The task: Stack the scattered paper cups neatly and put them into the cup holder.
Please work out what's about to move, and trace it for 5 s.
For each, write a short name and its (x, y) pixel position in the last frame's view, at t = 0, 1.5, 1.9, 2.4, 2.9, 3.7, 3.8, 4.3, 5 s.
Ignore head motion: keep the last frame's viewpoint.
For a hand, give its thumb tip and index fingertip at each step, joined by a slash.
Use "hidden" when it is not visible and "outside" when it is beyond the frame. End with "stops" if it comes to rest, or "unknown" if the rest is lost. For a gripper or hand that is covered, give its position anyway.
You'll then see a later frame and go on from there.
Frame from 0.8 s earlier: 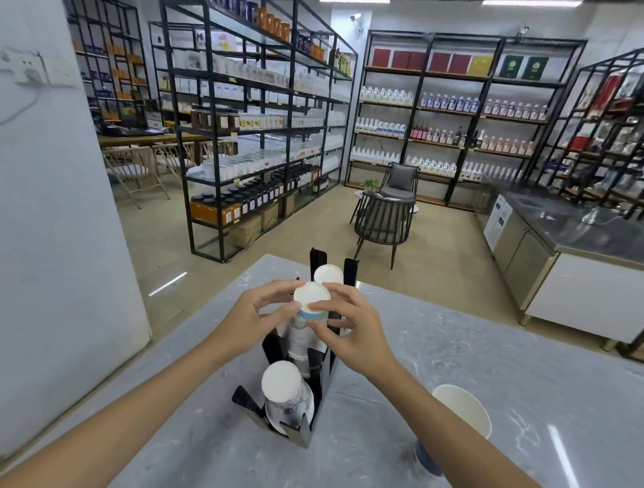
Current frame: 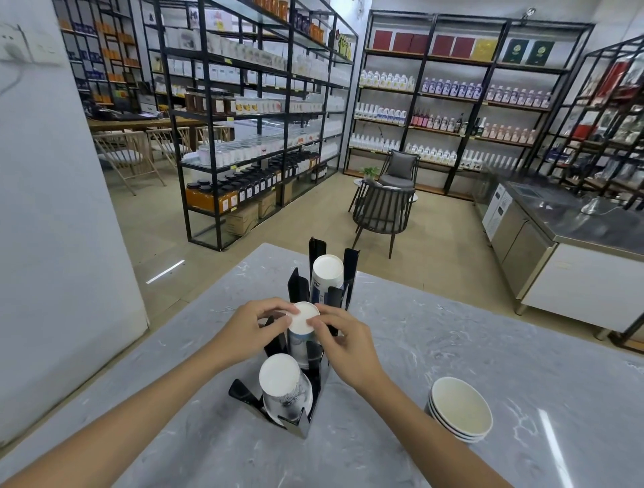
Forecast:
dark blue paper cup stack: (457, 414) (454, 445) (452, 437) (472, 380) (444, 313) (351, 243) (347, 239) (341, 227) (325, 250)
left hand: (287, 319)/(299, 314) (446, 429)/(493, 420) (446, 419)/(481, 403) (431, 378)/(459, 329) (387, 328)/(396, 269) (330, 278)/(335, 230) (329, 276)/(334, 231) (336, 271)/(335, 226) (324, 259)/(323, 219)
right hand: (317, 321)/(307, 319) (435, 482)/(452, 434) (436, 474)/(438, 438) (497, 435)/(518, 394) (493, 352)/(514, 302) (374, 253)/(387, 220) (361, 257)/(377, 227) (348, 242)/(361, 221) (330, 271)/(339, 250)

